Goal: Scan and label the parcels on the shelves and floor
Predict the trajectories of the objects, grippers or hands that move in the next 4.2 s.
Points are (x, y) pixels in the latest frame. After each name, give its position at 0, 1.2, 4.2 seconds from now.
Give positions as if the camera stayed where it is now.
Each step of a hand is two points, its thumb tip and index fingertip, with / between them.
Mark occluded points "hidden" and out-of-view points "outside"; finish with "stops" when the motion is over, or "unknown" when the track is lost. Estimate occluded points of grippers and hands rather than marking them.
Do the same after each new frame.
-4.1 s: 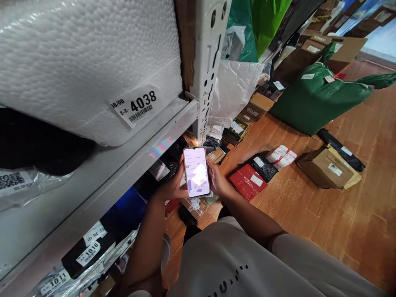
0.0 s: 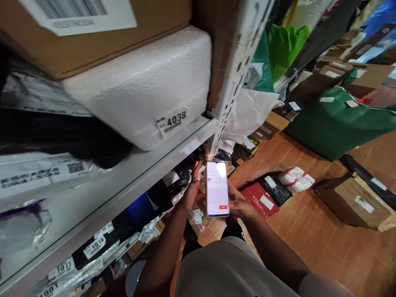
smartphone: (217, 189) (228, 203) (205, 191)
left hand: (198, 178)/(201, 163) (175, 186)/(164, 179) (184, 174)/(185, 162)
right hand: (227, 206)/(217, 176) (244, 215)/(226, 190) (218, 212)/(206, 178)

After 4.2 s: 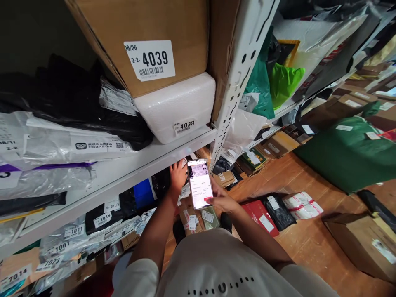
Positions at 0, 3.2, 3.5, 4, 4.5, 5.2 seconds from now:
smartphone: (200, 184) outside hidden hidden hidden outside
black plastic parcel with white label: (168, 177) (194, 295) stops

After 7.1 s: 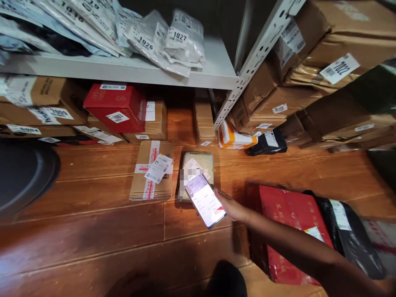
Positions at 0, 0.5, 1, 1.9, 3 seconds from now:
smartphone: (205, 199) (205, 197) (204, 199) (167, 218) (136, 193)
right hand: (213, 189)/(201, 189) (213, 187)/(201, 188) (212, 208)/(202, 190) (170, 221)/(164, 206) (150, 186)/(139, 182)

